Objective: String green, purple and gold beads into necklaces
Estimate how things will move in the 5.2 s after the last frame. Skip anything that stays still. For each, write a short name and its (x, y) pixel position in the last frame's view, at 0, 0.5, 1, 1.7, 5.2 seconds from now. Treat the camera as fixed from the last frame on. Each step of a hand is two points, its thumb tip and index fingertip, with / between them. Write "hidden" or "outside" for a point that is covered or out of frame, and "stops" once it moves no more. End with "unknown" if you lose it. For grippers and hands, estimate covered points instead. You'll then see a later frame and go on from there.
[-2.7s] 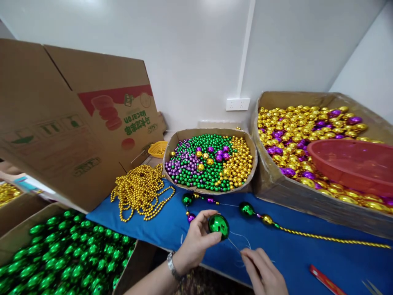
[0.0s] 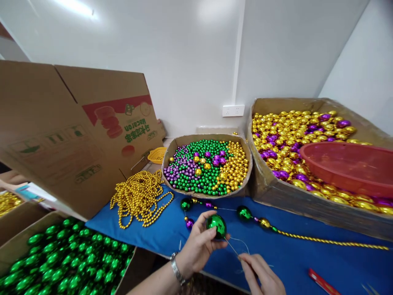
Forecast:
large green oval bead: (217, 227) (205, 216) (204, 217) (209, 229) (210, 190)
long beading needle: hidden (231, 237) (233, 237) (227, 240) (215, 245)
left hand: (217, 230)/(215, 213) (210, 225)/(208, 204) (205, 225)/(210, 207) (213, 240)/(220, 219) (184, 203)/(192, 205)

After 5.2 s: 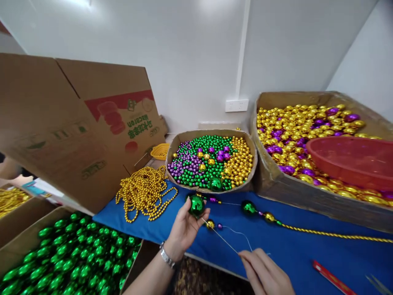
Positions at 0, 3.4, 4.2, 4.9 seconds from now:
large green oval bead: (196, 205) (314, 232) (298, 230) (276, 231)
long beading needle: (222, 238) (268, 223) (259, 226) (257, 232)
small gold bead: hidden (243, 181) (236, 194) (248, 214)
left hand: (190, 198)/(198, 199) (242, 180)/(243, 179) (233, 193)/(237, 192) (246, 209)/(245, 207)
right hand: (252, 262)/(238, 255) (288, 253)/(281, 247) (279, 254)/(272, 244) (270, 248)/(266, 242)

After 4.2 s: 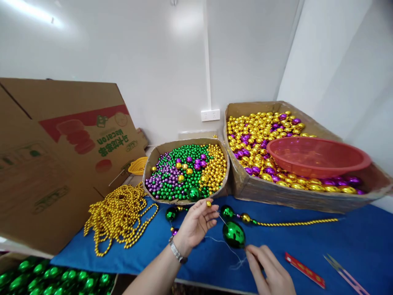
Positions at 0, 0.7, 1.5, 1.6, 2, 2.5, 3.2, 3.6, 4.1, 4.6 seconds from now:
large green oval bead: (234, 234) (231, 236) (225, 256) stops
long beading needle: (232, 231) (233, 238) (228, 223) (230, 224) (237, 221) (237, 230) (223, 241) (223, 240) (223, 234) (214, 243)
small gold bead: (209, 203) (221, 221) (230, 248) (232, 252) (238, 270) stops
purple oval bead: hidden hidden hidden hidden hidden (190, 183) (195, 213) (196, 214) (176, 207) (188, 228)
left hand: (207, 202)/(210, 200) (218, 217)/(219, 215) (191, 190)/(195, 189) (186, 179)/(189, 179) (200, 169)/(201, 165) (188, 185)/(188, 179) (191, 211)/(194, 206) (196, 217)/(195, 208) (174, 208)/(174, 198) (189, 232)/(189, 218)
right hand: (249, 257)/(244, 248) (245, 252)/(242, 246) (239, 239)/(232, 232) (240, 239)/(232, 233) (241, 236)/(236, 225) (244, 242)/(237, 233) (245, 265)/(233, 250) (243, 263)/(231, 249) (248, 263)/(236, 247) (243, 265)/(230, 253)

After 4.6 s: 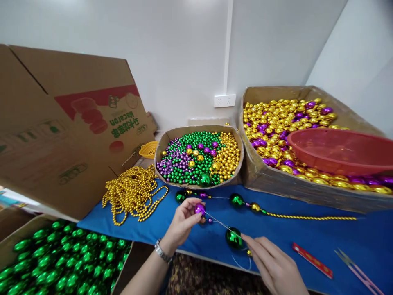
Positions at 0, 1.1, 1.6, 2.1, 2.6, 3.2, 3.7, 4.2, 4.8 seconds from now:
long beading needle: (226, 226) (229, 217) (228, 215) (227, 217) (229, 216) (229, 217) (229, 218) (232, 212) (228, 216)
purple oval bead: (200, 211) (237, 224) (237, 224) (235, 224) (237, 223) (238, 224) (238, 225) (239, 221) (236, 222)
small green bead: hidden hidden (196, 178) (207, 195) (210, 198) (208, 198) (210, 198) (230, 210) (225, 212)
gold oval bead: hidden hidden (192, 163) (192, 163) (192, 163) (192, 163) (192, 163) (192, 163) (204, 196)
left hand: (202, 214)/(201, 202) (194, 183)/(196, 181) (195, 179)/(197, 177) (205, 193)/(207, 190) (209, 196)/(210, 193) (208, 195)/(209, 193) (210, 197)/(211, 194) (198, 165)/(196, 159) (203, 197)/(205, 188)
right hand: (255, 249)/(242, 237) (250, 241)/(242, 230) (250, 239)/(242, 231) (250, 240)/(240, 231) (256, 244)/(243, 230) (255, 243)/(244, 230) (254, 244)/(245, 231) (253, 239)/(246, 227) (250, 239)/(241, 229)

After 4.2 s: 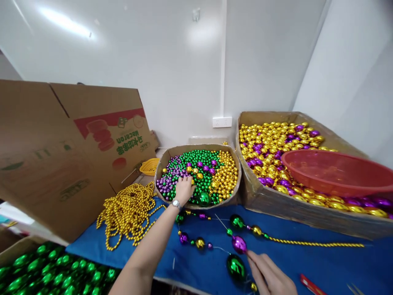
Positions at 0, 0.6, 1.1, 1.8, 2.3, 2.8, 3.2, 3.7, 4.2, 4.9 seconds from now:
long beading needle: (231, 234) (227, 238) (227, 240) (225, 244) (228, 240) (228, 239) (231, 240) (238, 239) (247, 242) (274, 238)
partly strung bead necklace: (237, 223) (237, 223) (237, 223) (237, 223) (237, 223) (237, 223) (237, 223) (237, 223) (237, 223) (225, 222)
purple oval bead: (239, 244) (235, 246) (234, 247) (234, 253) (239, 253) (240, 252) (244, 253) (251, 252) (259, 254) (279, 274)
small green bead: (229, 232) (224, 235) (223, 237) (225, 243) (230, 242) (229, 240) (232, 241) (239, 240) (246, 241) hidden
gold oval bead: (192, 181) (202, 215) (210, 223) (217, 233) (221, 232) (220, 230) (223, 231) (229, 230) (237, 231) hidden
small purple bead: hidden hidden hidden hidden hidden (206, 215) (207, 217) (213, 215) (229, 225) hidden
left hand: (197, 183)/(196, 177) (201, 216)/(203, 207) (212, 227)/(213, 214) (217, 228)/(217, 218) (180, 187)/(181, 188) (204, 213)/(206, 210) (207, 215)/(210, 210) (214, 212)/(217, 209) (230, 220)/(229, 214) (279, 222)/(278, 224)
right hand: (254, 266)/(246, 252) (250, 266)/(241, 254) (251, 268)/(241, 255) (243, 258)/(236, 245) (248, 258)/(239, 243) (249, 260)/(243, 244) (253, 262)/(246, 245) (265, 266)/(255, 246) (271, 265)/(263, 247) (280, 254)/(268, 241)

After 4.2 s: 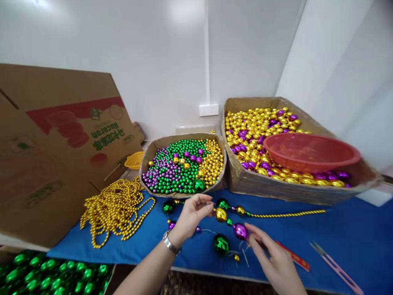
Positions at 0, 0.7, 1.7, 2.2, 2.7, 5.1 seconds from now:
large green oval bead: (199, 186) (199, 186) (199, 186) (199, 186) (198, 190) (210, 234)
large green oval bead: (221, 244) (221, 244) (184, 211) (170, 214) hidden (171, 213)
long beading needle: (231, 223) (253, 217) (269, 204) (276, 198) (230, 219) hidden
partly strung bead necklace: (222, 205) (210, 208) (220, 206) stops
small gold bead: (236, 258) (236, 258) (193, 211) hidden hidden hidden
purple oval bead: (241, 232) (257, 247) (195, 217) hidden hidden (184, 215)
small green bead: (230, 222) hidden hidden hidden (187, 228) (187, 228)
gold oval bead: (220, 215) hidden hidden (194, 234) stops
small purple bead: (213, 210) hidden hidden (206, 229) stops
left hand: (214, 205)/(214, 200) (257, 203)/(256, 205) (216, 229)/(216, 228) (199, 210)/(202, 206) (200, 190)/(199, 181) (211, 232)/(208, 222)
right hand: (251, 240)/(245, 225) (258, 230)/(249, 219) unknown

